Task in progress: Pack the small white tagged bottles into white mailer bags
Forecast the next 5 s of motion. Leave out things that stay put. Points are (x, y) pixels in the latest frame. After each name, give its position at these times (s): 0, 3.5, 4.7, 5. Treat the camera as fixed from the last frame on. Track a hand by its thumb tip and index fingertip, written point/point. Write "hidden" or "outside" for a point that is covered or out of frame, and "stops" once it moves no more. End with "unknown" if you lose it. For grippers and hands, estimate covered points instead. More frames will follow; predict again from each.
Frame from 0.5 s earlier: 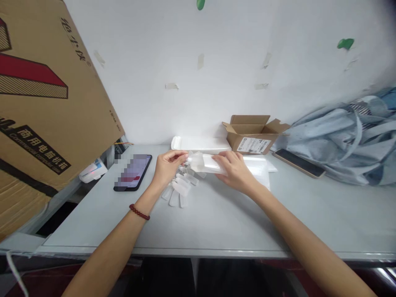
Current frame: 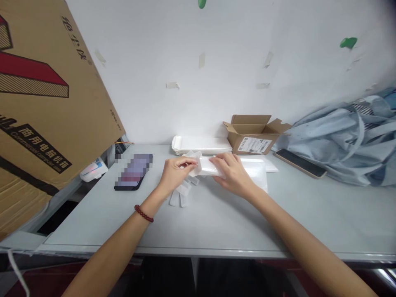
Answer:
white bubble mailer bag: (229, 169) (228, 178) (234, 172) (231, 173)
left hand: (197, 166)/(198, 164) (191, 172)/(191, 168) (195, 162)/(193, 162) (198, 164)/(200, 168)

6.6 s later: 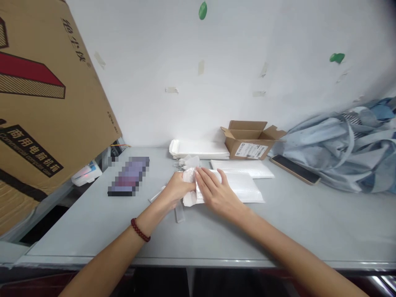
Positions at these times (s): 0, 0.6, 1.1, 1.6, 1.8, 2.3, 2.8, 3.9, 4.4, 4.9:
white bubble mailer bag: (223, 186) (222, 176) (225, 175) (236, 174) (241, 174) (251, 188) (255, 193) (258, 189) (259, 193) (259, 193)
left hand: (199, 186)/(198, 184) (189, 160)/(194, 168) (190, 161)/(192, 168) (199, 174)/(202, 170) (205, 181)/(213, 173) (221, 195)/(217, 172) (222, 207)/(227, 206) (224, 206)/(225, 207) (184, 151)/(186, 150) (180, 151)/(182, 154)
right hand: (207, 189)/(194, 175) (217, 180)/(204, 169) (219, 176)/(208, 167) (218, 176)/(210, 176) (220, 176)/(215, 181) (217, 174)/(223, 179) (215, 179)/(221, 184) (217, 174)/(220, 176) (220, 172)/(222, 174) (220, 171)/(221, 174)

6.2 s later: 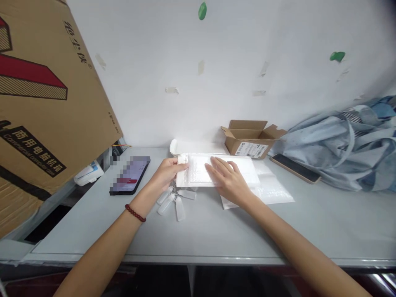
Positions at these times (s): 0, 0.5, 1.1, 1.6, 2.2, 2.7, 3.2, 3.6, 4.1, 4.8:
white bubble mailer bag: (217, 171) (222, 178) (221, 173) (223, 172) (223, 171) (224, 175) (225, 173) stops
small white tagged bottle: (179, 210) (179, 210) (179, 210) (183, 208) (187, 171) hidden hidden hidden hidden hidden
small white tagged bottle: (188, 195) (188, 195) (188, 195) (188, 195) (188, 195) (188, 195) (188, 195) (188, 183) (189, 169) hidden
left hand: (192, 165)/(192, 164) (196, 174)/(196, 175) (175, 194)/(179, 192) (174, 203)/(176, 202) (180, 162)/(175, 170) (197, 174)/(199, 172) (177, 186)/(177, 187) (181, 174)/(180, 177) (184, 164)/(180, 165) (180, 168)/(179, 171)
right hand: (216, 178)/(206, 166) (211, 194)/(208, 161) (217, 180)/(214, 164) (218, 179)/(214, 162) (220, 179)/(214, 164) (218, 181)/(211, 167) unknown

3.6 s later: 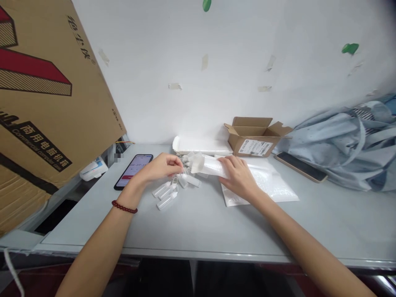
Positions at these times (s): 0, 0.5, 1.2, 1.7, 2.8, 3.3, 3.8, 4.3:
small white tagged bottle: (191, 180) (192, 166) hidden hidden hidden hidden hidden hidden
small white tagged bottle: (166, 201) (166, 201) (166, 201) (166, 201) (189, 165) hidden hidden hidden
left hand: (184, 171)/(183, 173) (187, 161)/(183, 162) (183, 165)/(182, 167) (177, 188)/(176, 192) (188, 163)/(186, 166) (191, 170)/(190, 174) (191, 160)/(187, 165) (196, 165)/(196, 164)

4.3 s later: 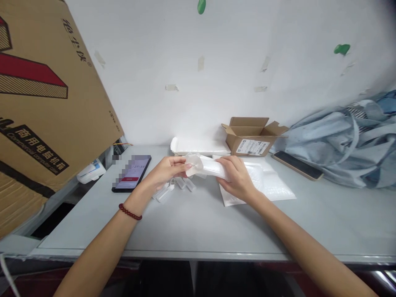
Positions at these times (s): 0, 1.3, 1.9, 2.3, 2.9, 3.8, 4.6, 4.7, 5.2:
white bubble mailer bag: (223, 169) (220, 171) (217, 174) (218, 168) (230, 171) (247, 162) (255, 158) stops
left hand: (193, 166)/(194, 165) (195, 170)/(194, 163) (195, 173)/(194, 173) (196, 164)/(197, 163) (190, 154)/(192, 164) (205, 165)/(207, 168) (220, 161)/(221, 158) (220, 159)/(222, 158) (214, 153)/(215, 151)
right hand: (219, 175)/(215, 162) (226, 174)/(214, 162) (223, 178)/(209, 162) (215, 174)/(210, 159) (223, 172)/(211, 164) (224, 162)/(228, 156) (233, 160)/(236, 151) (231, 162)/(234, 153) (230, 163)/(232, 154)

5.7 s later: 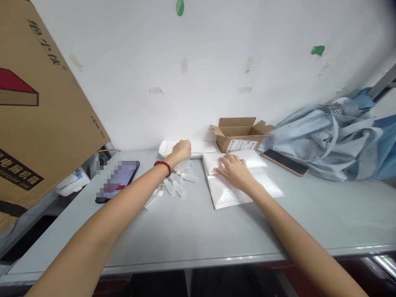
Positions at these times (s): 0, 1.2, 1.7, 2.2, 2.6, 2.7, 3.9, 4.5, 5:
white bubble mailer bag: (189, 147) (194, 164) (199, 162) (205, 176) (211, 182) stops
small white tagged bottle: (153, 199) (153, 199) (153, 199) (153, 199) (153, 199) (153, 199) (153, 199) (153, 198) (173, 166)
left hand: (187, 154)/(189, 154) (199, 191)/(206, 179) (167, 162)/(165, 153) (180, 169)/(181, 164) (189, 178)/(190, 169) (189, 179)/(191, 170) (178, 168)/(177, 173) (165, 187)/(157, 191) (166, 162)/(169, 167)
right hand: (216, 168)/(220, 163) (210, 174)/(200, 161) (218, 167)/(204, 157) (204, 187)/(189, 168) (200, 197)/(187, 170) (199, 197)/(188, 170) (200, 186)/(196, 166) (201, 180)/(201, 160) (200, 182)/(200, 164)

